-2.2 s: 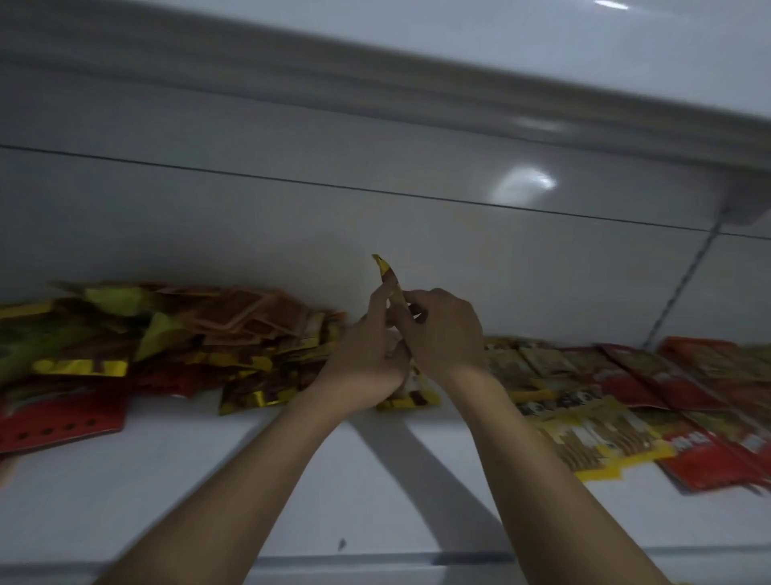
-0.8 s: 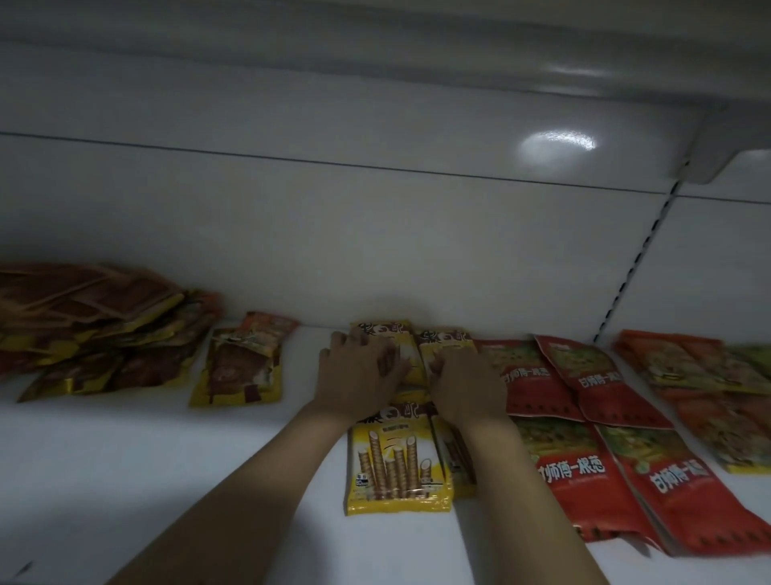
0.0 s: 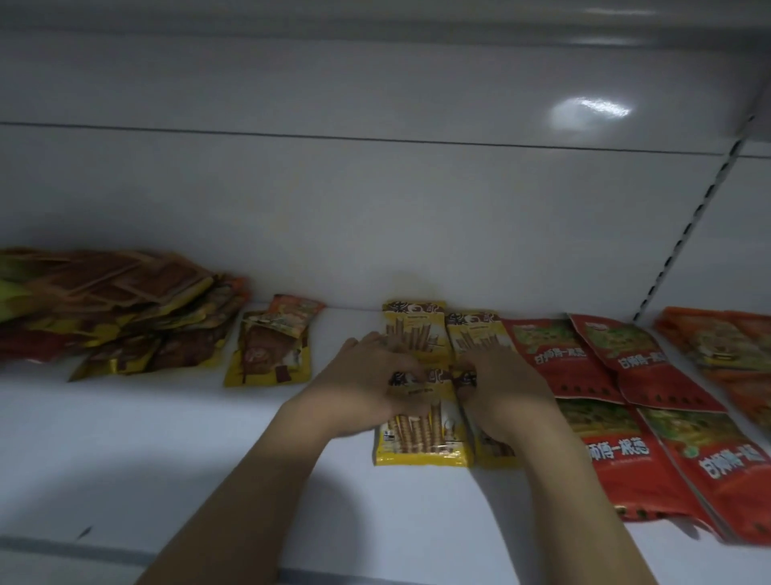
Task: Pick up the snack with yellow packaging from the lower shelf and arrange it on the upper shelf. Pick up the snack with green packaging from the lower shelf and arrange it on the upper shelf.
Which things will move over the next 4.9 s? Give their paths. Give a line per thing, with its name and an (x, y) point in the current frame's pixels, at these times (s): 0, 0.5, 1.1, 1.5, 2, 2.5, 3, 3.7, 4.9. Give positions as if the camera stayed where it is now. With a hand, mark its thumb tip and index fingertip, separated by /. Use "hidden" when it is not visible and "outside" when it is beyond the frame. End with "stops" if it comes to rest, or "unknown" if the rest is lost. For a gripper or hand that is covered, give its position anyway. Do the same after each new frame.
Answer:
group of yellow wafer stick packets: (446, 404) (461, 385) stops
green snack bar: outside outside outside outside outside outside outside (293, 415) (324, 361)
green snack bar: outside outside outside outside outside outside (76, 252) (331, 401) (371, 373)
left hand: (435, 405)/(433, 376) (295, 357)/(302, 343) outside/(13, 320) outside outside outside outside (292, 441)/(255, 446) (293, 373)/(299, 351)
right hand: (474, 382)/(458, 363) (335, 329)/(343, 313) (48, 296)/(68, 267) outside outside outside (60, 260)/(44, 244) (310, 478)/(318, 483) (337, 423)/(339, 387)

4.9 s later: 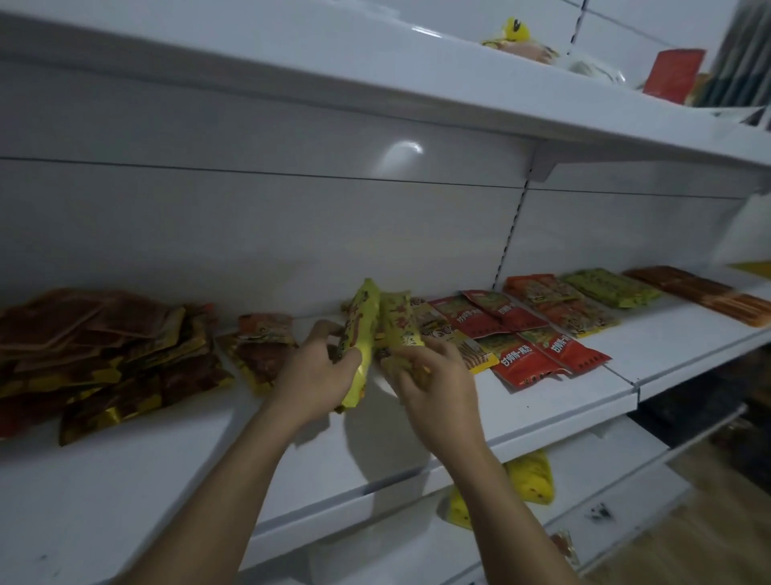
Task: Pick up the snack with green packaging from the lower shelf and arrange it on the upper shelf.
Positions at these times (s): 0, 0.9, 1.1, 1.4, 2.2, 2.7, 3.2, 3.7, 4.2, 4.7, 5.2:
green snack bar: (359, 341) (746, 421) outside outside outside (746, 309) (744, 307) (736, 313) (736, 312) (741, 305) (741, 305)
green snack bar: (401, 338) outside outside outside outside (769, 299) (750, 300) stops
group of green snack bars: (611, 287) (611, 287) (611, 287) (611, 287) (611, 287) (611, 287) (611, 287) (611, 287) (611, 287) (613, 288) (594, 290)
left hand: (360, 346)/(355, 332) outside/(736, 414) outside outside (768, 350)/(759, 322) (726, 316)/(721, 292) (728, 316)/(713, 298) (727, 321)/(691, 301) (728, 318)/(685, 302) (673, 289)/(634, 281) (637, 286)/(607, 278)
right hand: (405, 367)/(394, 347) outside outside outside outside (744, 316)/(745, 300) (724, 316)/(725, 302) (726, 316)/(716, 308) (727, 314)/(711, 305) (697, 288)/(678, 279) (656, 283)/(641, 286)

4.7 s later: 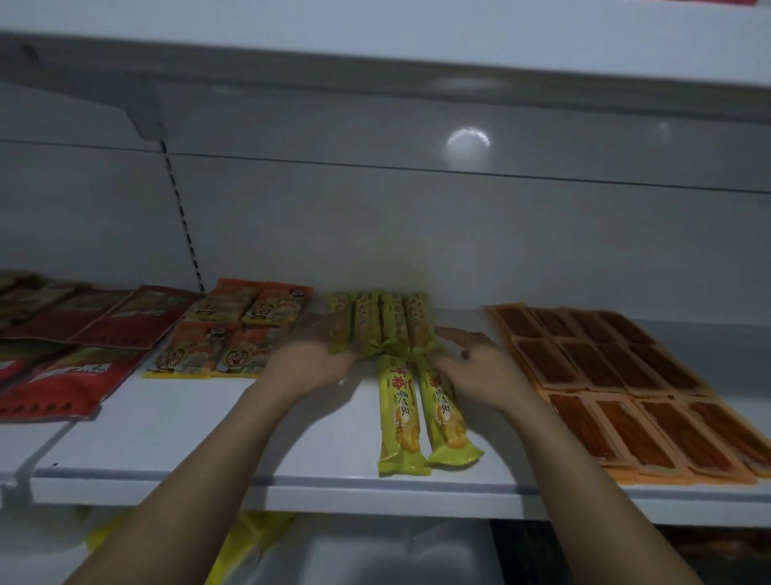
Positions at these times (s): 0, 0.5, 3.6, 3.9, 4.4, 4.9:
group of green snack bars: (378, 322) (395, 322) (443, 323) stops
group of orange snack packets: (231, 329) (231, 329) (304, 334) (319, 337) (337, 329) (337, 329)
group of red snack bags: (75, 347) (75, 347) (75, 347) (75, 347) (103, 359) (130, 357)
left hand: (367, 339)/(347, 313) (396, 324)/(380, 305) (269, 352)/(290, 297) (286, 344)/(298, 294) (76, 348)/(104, 294) (19, 376)/(89, 315)
right hand: (430, 348)/(430, 325) (419, 326)/(417, 327) (290, 343)/(316, 302) (312, 339)/(342, 301) (111, 363)/(132, 310) (62, 377)/(121, 322)

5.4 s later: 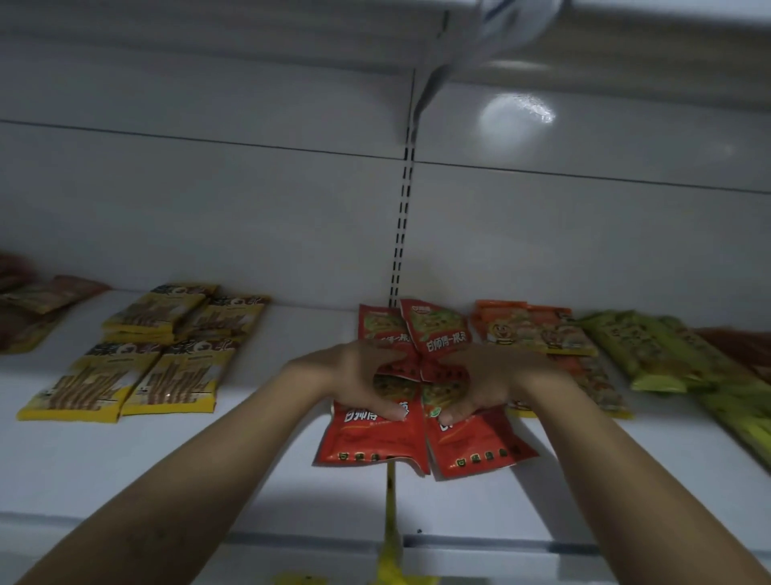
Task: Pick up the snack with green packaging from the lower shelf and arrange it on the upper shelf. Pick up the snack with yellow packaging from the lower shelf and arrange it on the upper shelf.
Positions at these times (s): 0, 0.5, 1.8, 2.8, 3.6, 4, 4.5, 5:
yellow wafer stick packet: (161, 310) (161, 310) (183, 312) (263, 317) (257, 319) (266, 313) stops
group of yellow wafer stick packets: (157, 364) (157, 364) (203, 372) (283, 377) (273, 376) (288, 368) stops
right hand: (435, 425)/(430, 359) (437, 423)/(438, 365) (151, 368)/(203, 315) (249, 335)/(268, 310) (225, 356)/(250, 316) (58, 363)/(88, 297) outside outside

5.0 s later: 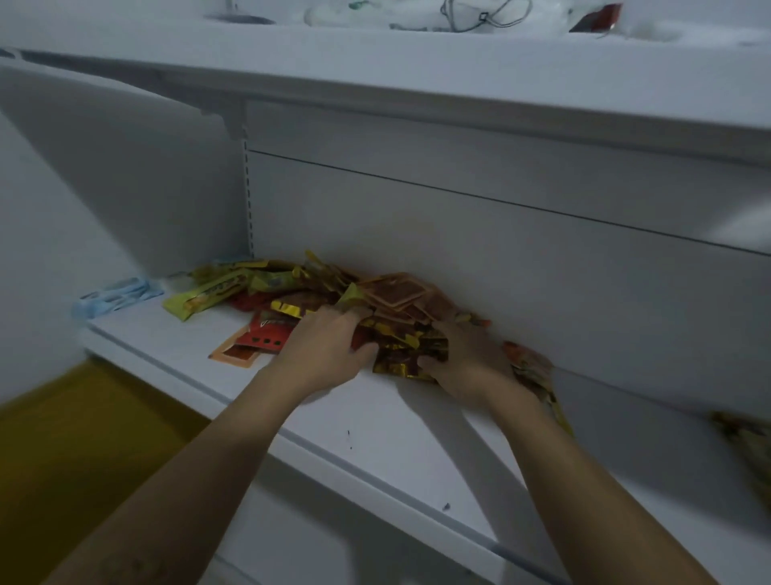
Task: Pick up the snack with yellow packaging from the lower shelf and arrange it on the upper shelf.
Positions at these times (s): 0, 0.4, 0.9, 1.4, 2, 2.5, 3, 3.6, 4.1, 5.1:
yellow-edged meat snack pouch: hidden hidden (287, 276) (255, 274) (243, 250) (218, 260) (318, 255) (643, 416) (654, 427) (641, 472)
yellow-edged meat snack pouch: (299, 303) (299, 303) (299, 303) (298, 301) (277, 294) (281, 288) (363, 234) (733, 459) (745, 517) (740, 508)
left hand: (378, 344)/(370, 308) (365, 318)/(356, 301) (295, 303)/(289, 285) (275, 295)/(274, 268) (249, 255)/(244, 248) (217, 252)/(219, 252) (322, 250)/(320, 231) (631, 386)/(640, 396) (642, 408)/(624, 398) (634, 486)/(649, 454)
right hand: (419, 353)/(431, 319) (409, 310)/(415, 286) (333, 279)/(344, 261) (312, 270)/(320, 268) (276, 260)/(287, 255) (294, 280)/(302, 278) (403, 271)/(380, 250) (715, 491)/(702, 478) (734, 524)/(722, 520) (716, 522)/(714, 502)

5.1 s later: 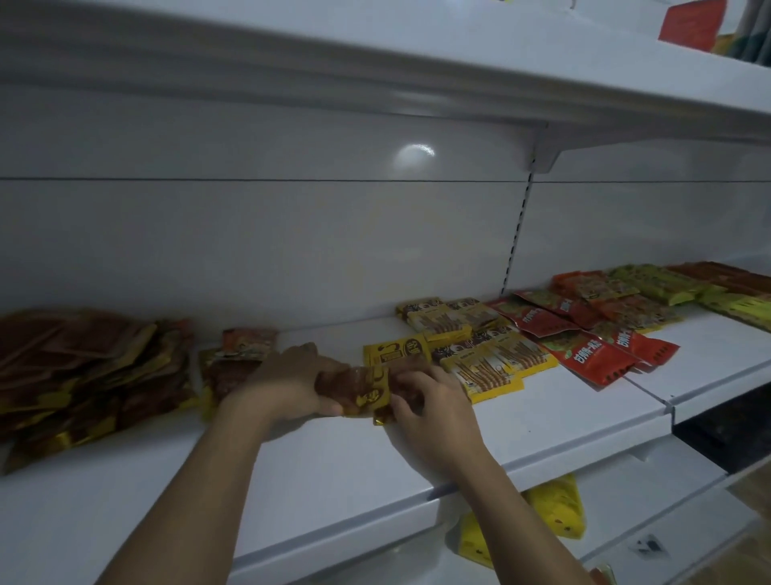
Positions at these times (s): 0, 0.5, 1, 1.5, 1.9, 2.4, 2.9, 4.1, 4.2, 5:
yellow-edged meat snack pouch: (343, 388) (333, 392) (331, 361) (320, 354) (326, 349) (330, 346) stops
yellow-edged meat snack pouch: (400, 374) (404, 346) (387, 310) (378, 347) (383, 342) stops
yellow-edged meat snack pouch: (231, 378) (231, 378) (231, 378) (231, 378) (231, 378) (231, 378) (234, 378) (199, 477) (200, 475) (348, 431)
yellow-edged meat snack pouch: hidden hidden hidden hidden hidden hidden hidden (296, 441) (301, 444) (423, 417)
left hand: (345, 402)/(350, 368) (354, 393)/(331, 375) (352, 380)/(328, 347) (342, 363)/(338, 338) (353, 363)/(347, 337) (350, 369)/(343, 339) (281, 399)/(262, 375) (244, 501)/(231, 477) (257, 491)/(224, 438) (390, 451)/(380, 411)
right hand: (394, 392)/(392, 378) (409, 370)/(409, 348) (396, 327)/(392, 311) (375, 360)/(364, 359) (370, 343)/(363, 333) (373, 345)/(367, 328) (314, 366)/(303, 352) (273, 475)/(283, 448) (276, 482)/(292, 456) (404, 436)/(404, 399)

